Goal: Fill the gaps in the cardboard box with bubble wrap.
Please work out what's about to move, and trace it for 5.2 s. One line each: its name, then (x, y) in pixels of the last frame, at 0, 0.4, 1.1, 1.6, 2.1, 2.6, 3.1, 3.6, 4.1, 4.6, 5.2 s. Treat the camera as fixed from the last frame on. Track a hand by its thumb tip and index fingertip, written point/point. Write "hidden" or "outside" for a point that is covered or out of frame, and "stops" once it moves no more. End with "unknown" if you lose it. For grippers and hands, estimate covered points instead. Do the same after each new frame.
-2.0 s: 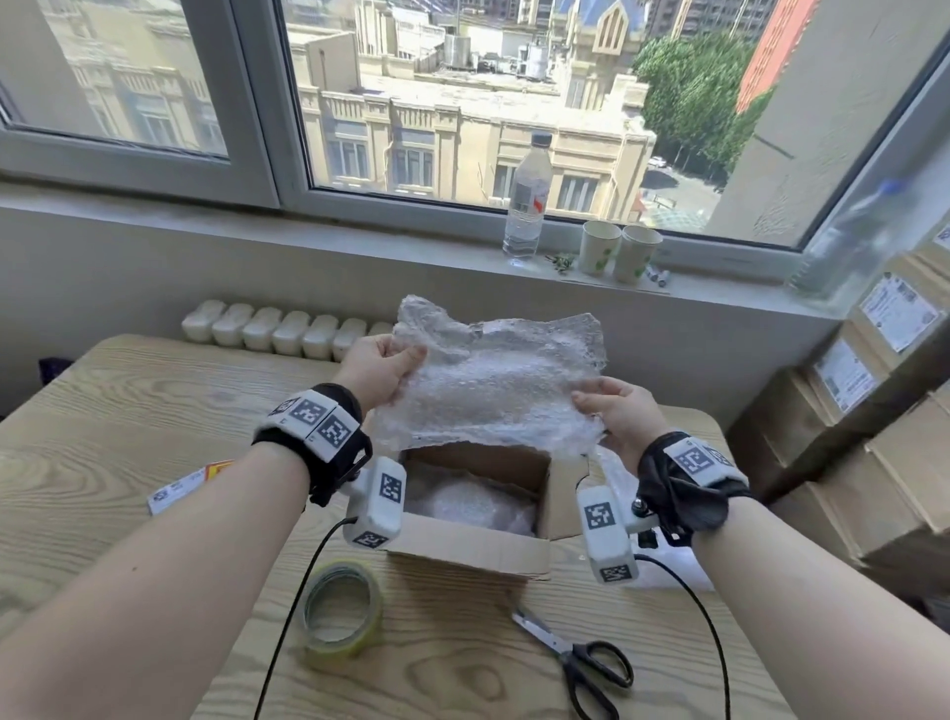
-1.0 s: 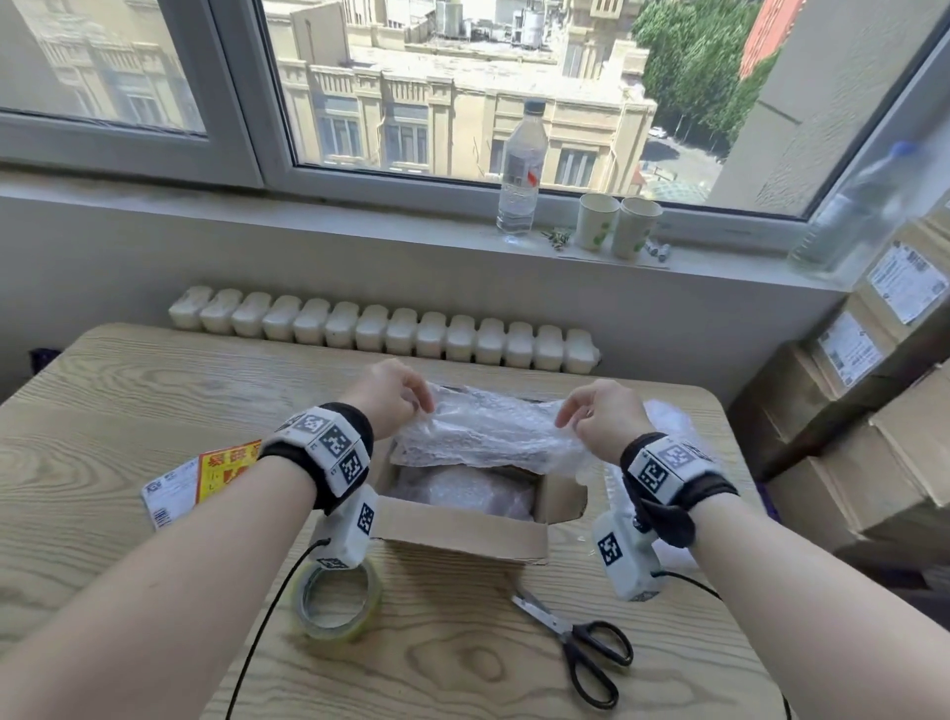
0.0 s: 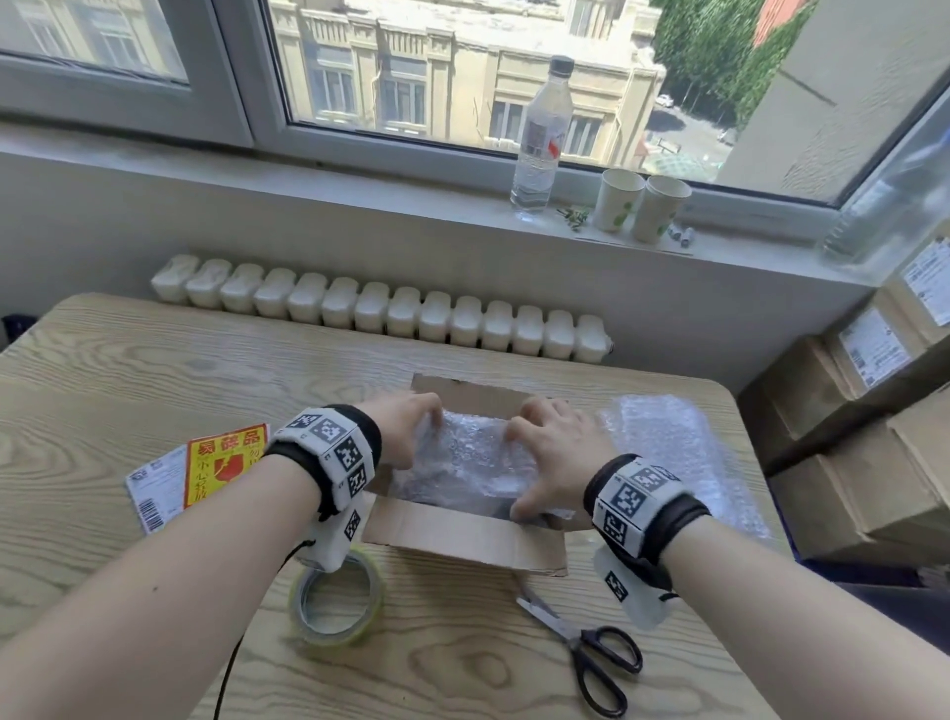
clear bubble wrap sheet: (472, 463) (484, 445) (474, 461) (478, 478) (475, 473) (468, 476) (477, 480) (470, 485) (492, 485) (481, 481) (482, 481)
left hand: (401, 457)/(437, 424) (416, 405)/(422, 412) (419, 392)/(395, 376) (483, 446)/(458, 435) (441, 482)/(441, 451) (434, 462)/(434, 439) (443, 488)/(440, 458) (435, 477)/(449, 454) (456, 477)/(461, 500) (459, 501)/(436, 504) (429, 464)/(430, 462)
right hand: (508, 508)/(503, 442) (554, 402)/(556, 409) (510, 487)/(507, 451) (502, 503)/(521, 470) (498, 502)/(511, 472) (509, 500)/(516, 484) (514, 510)/(522, 485) (496, 517)/(508, 484) (541, 462)/(518, 485) (527, 503)/(528, 511) (526, 505)/(546, 504)

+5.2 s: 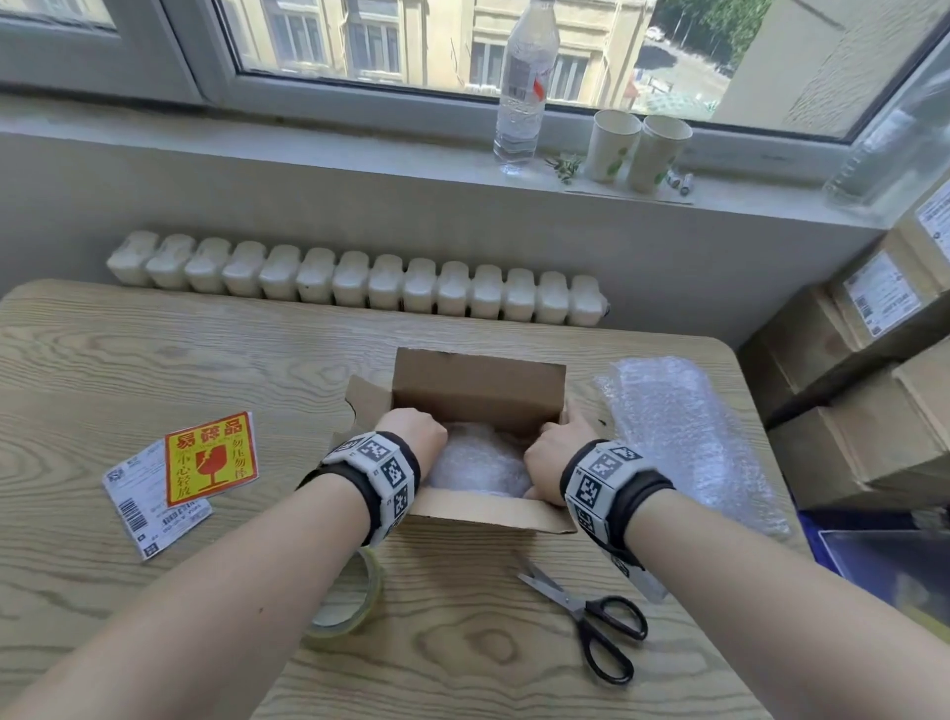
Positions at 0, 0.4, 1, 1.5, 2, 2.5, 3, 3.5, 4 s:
clear bubble wrap sheet: (686, 439) (686, 439) (686, 439) (686, 439) (686, 439) (698, 396) (741, 388) (677, 324) (531, 353)
left hand: (420, 447)/(422, 444) (417, 457)/(421, 447) (577, 374)/(575, 346) (694, 419)/(683, 387) (666, 434)/(647, 396) (677, 378)/(630, 314) (716, 322)/(694, 334) (596, 263)/(573, 300) (434, 322)/(412, 359)
right hand: (524, 483)/(546, 479) (521, 473)/(539, 469) (663, 374)/(643, 375) (763, 442)/(744, 437) (710, 461)/(715, 457) (739, 430)/(748, 406) (787, 403)/(802, 401) (730, 399)/(723, 374) (645, 347)/(641, 351)

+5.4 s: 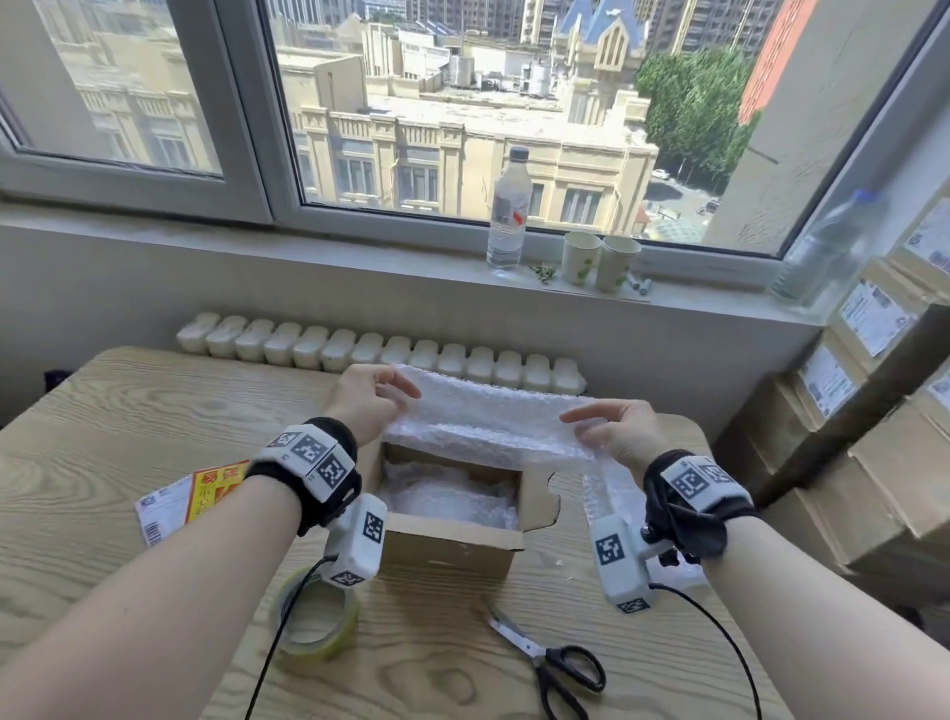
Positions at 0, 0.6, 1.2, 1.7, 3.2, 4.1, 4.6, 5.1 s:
clear bubble wrap sheet: (487, 422) (449, 467) (448, 490) (448, 490) (450, 488) (447, 493) (473, 487) (473, 487)
left hand: (391, 398)/(418, 396) (371, 442)/(396, 436) (395, 481)/(400, 478) (397, 465)/(408, 468) (402, 459)/(409, 466) (400, 476)/(399, 486) (420, 438)/(425, 444) (552, 430)/(555, 427)
right hand: (583, 442)/(563, 422) (532, 452)/(512, 445) (505, 480)/(495, 485) (506, 480)/(498, 479) (500, 481)/(499, 489) (501, 525)/(503, 525) (506, 448)/(501, 461) (691, 488)/(676, 486)

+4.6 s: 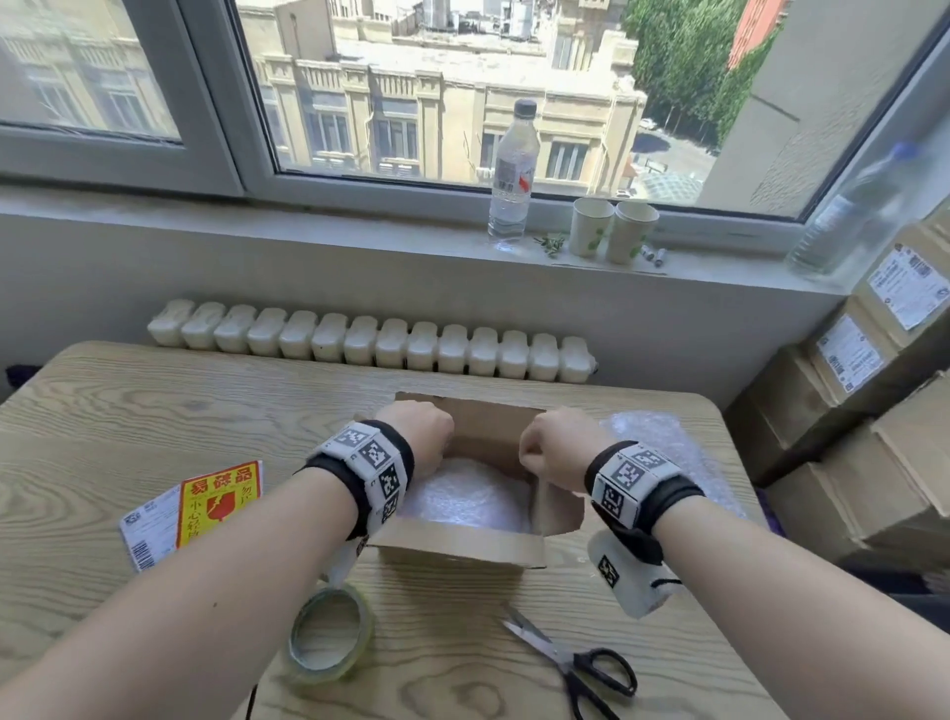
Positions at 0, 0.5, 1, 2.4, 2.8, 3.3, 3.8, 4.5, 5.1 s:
clear bubble wrap sheet: (675, 460) (675, 460) (675, 460) (640, 408) (607, 409) (588, 408) (591, 432) (570, 407) (560, 415)
left hand: (431, 444)/(436, 449) (578, 431)/(579, 426) (646, 453)/(634, 425) (583, 366)/(570, 378) (528, 391)/(528, 390) (489, 357)/(506, 371) (475, 380)/(496, 383) (473, 389)/(471, 377) (419, 400)/(445, 390)
right hand: (527, 452)/(521, 466) (725, 485)/(707, 482) (710, 514)/(724, 507) (717, 404)/(701, 402) (699, 389)/(684, 372) (675, 408)/(671, 390) (695, 429)/(703, 416) (662, 409)/(672, 407) (697, 408)/(671, 405)

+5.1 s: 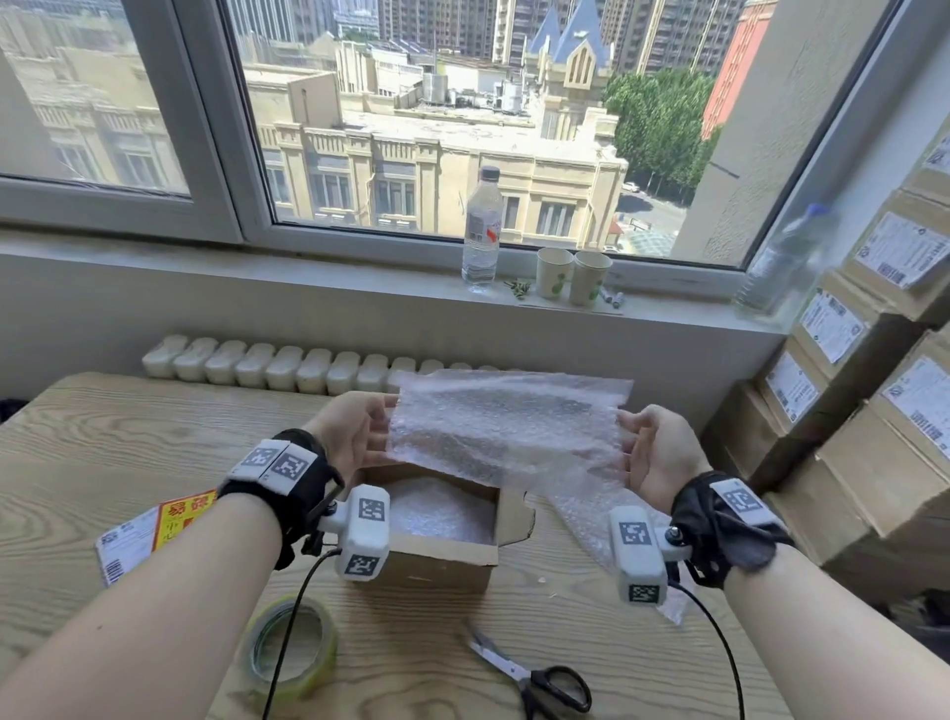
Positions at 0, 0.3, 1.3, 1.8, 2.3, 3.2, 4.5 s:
clear bubble wrap sheet: (508, 428) (504, 417) (435, 479) (419, 500) (412, 500) (420, 504) (411, 509)
left hand: (384, 415)/(409, 407) (415, 414)/(416, 407) (362, 469)/(377, 439) (354, 480)/(371, 466) (371, 503)/(372, 499) (397, 504)/(380, 508) (372, 499)/(371, 497)
right hand: (627, 421)/(606, 419) (600, 428)/(585, 412) (521, 483)/(517, 464) (498, 485)/(488, 474) (480, 503)/(476, 508) (470, 512)/(476, 520) (485, 521)/(484, 523)

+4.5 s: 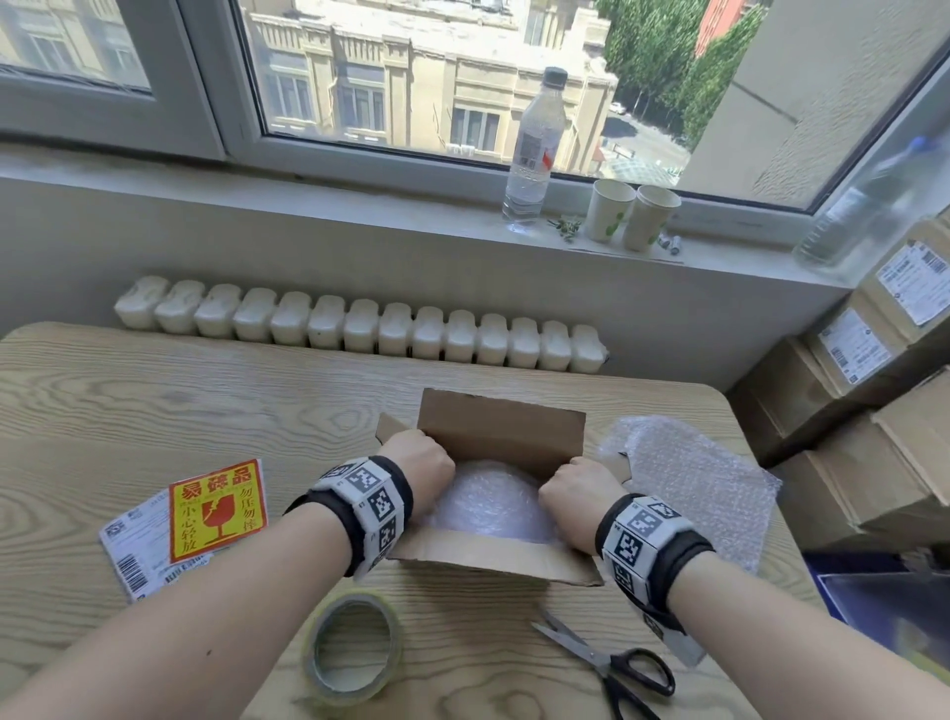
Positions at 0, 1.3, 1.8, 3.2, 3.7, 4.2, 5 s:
clear bubble wrap sheet: (490, 502) hidden (581, 503) (581, 503) (581, 503) hidden hidden
clear bubble wrap sheet: (698, 484) (698, 484) (698, 484) (763, 428) (662, 414) (521, 478) (494, 493)
left hand: (433, 484)/(428, 480) (668, 424)/(667, 405) (682, 428)/(650, 408) (677, 372)/(692, 380) (558, 351)/(569, 356) (445, 462)/(428, 424) (454, 487)/(468, 456)
right hand: (563, 507)/(558, 506) (758, 479)/(737, 463) (794, 486)/(767, 471) (827, 425)/(828, 411) (746, 436)/(727, 402) (592, 472)/(587, 453) (520, 533)/(521, 470)

